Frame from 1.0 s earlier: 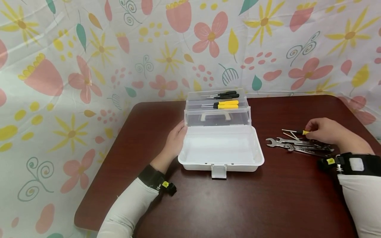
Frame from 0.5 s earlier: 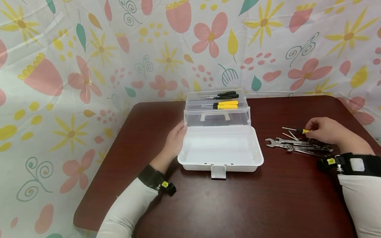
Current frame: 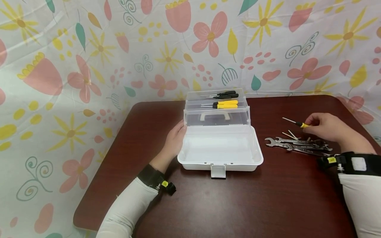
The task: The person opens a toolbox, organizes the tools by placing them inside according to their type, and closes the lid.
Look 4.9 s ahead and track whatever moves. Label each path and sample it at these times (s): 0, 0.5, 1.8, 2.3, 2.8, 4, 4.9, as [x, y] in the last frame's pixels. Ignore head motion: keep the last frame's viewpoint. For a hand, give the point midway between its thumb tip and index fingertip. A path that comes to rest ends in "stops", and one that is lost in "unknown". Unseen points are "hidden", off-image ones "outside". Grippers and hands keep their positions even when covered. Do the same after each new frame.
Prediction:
yellow and black screwdriver: [300, 124] [299, 120] [296, 114] [295, 113] [294, 111] [291, 106] [252, 102]
right hand: [310, 128] [309, 124] [306, 119] [305, 118] [304, 117] [300, 113] [265, 108]

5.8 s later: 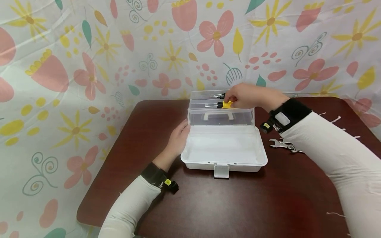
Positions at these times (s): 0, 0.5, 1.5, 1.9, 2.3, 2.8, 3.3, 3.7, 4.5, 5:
right hand: [235, 105] [233, 105] [234, 106] [234, 106] [236, 108] [265, 111] [294, 121] [304, 130] [302, 136] [301, 136]

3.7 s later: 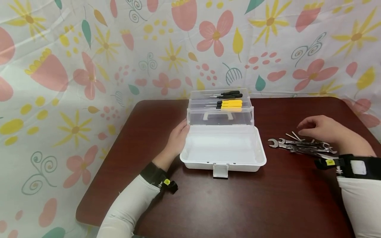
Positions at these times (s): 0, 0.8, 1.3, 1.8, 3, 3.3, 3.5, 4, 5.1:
small silver hex key: [296, 136] [295, 135] [294, 135] [294, 136] [294, 133] [293, 129] [292, 126] [290, 122] [243, 115]
right hand: [303, 130] [301, 136] [301, 136] [300, 137] [298, 134] [297, 130] [297, 128] [296, 124] [250, 118]

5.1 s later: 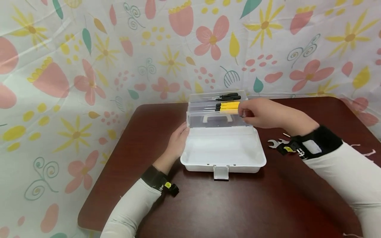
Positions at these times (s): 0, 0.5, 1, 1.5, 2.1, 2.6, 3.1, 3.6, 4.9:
small silver hex key: [242, 116] [217, 124] hidden hidden hidden hidden hidden [210, 126] [210, 126]
right hand: [248, 119] [228, 127] [220, 127] [217, 127] [213, 126] [213, 127] [213, 126] [234, 117] [298, 137]

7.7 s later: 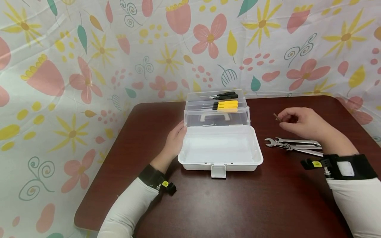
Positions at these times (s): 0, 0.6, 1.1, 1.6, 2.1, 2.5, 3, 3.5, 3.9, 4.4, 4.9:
longer brass-tinted hex key: [278, 118] [274, 118] [267, 124] [250, 131] [234, 126] [222, 129] [216, 129] [213, 128] [213, 128] [213, 129] [217, 128]
right hand: [285, 123] [281, 122] [275, 128] [256, 134] [242, 129] [232, 130] [224, 130] [222, 128] [221, 129] [220, 129] [224, 127]

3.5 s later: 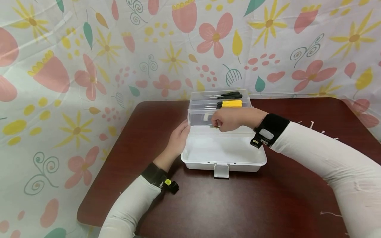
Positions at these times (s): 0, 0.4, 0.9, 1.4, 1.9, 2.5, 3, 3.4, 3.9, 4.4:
right hand: [226, 128] [225, 129] [224, 129] [228, 127] [251, 112] [268, 114] [267, 125] [269, 126] [288, 119] [303, 130]

